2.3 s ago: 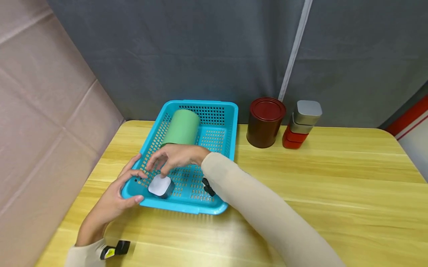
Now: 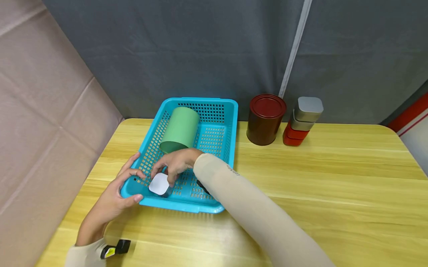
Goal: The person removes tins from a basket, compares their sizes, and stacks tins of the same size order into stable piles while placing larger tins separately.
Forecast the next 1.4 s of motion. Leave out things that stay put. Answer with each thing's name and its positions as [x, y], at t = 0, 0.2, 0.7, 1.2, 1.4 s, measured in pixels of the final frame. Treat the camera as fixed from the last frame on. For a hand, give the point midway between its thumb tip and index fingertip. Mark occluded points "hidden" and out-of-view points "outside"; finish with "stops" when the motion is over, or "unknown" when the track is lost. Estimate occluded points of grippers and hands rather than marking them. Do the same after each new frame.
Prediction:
small square silver tin: [160, 185] [161, 185] [160, 181] [158, 170] [158, 165]
right hand: [159, 185] [160, 186] [158, 180] [156, 170] [158, 163]

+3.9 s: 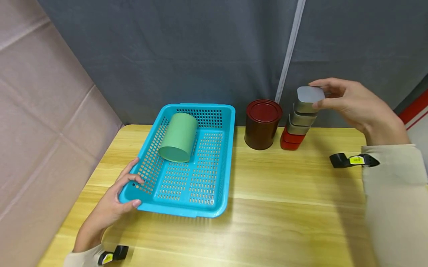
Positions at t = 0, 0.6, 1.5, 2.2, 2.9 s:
right hand: [311, 93] [311, 96] [319, 90] [310, 84] [261, 93]

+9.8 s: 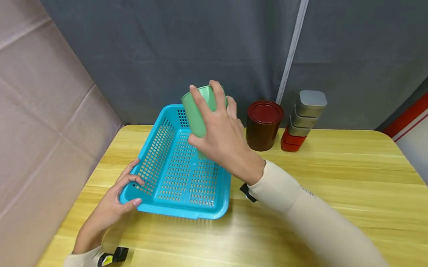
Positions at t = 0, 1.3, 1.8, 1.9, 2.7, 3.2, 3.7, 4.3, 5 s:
large green cylindrical tin: [204, 119] [316, 144] [356, 146] [359, 146] [346, 137] [343, 135] [340, 139] [341, 138] [343, 138]
right hand: [191, 110] [305, 137] [351, 134] [353, 133] [346, 125] [342, 124] [340, 128] [337, 130] [340, 133]

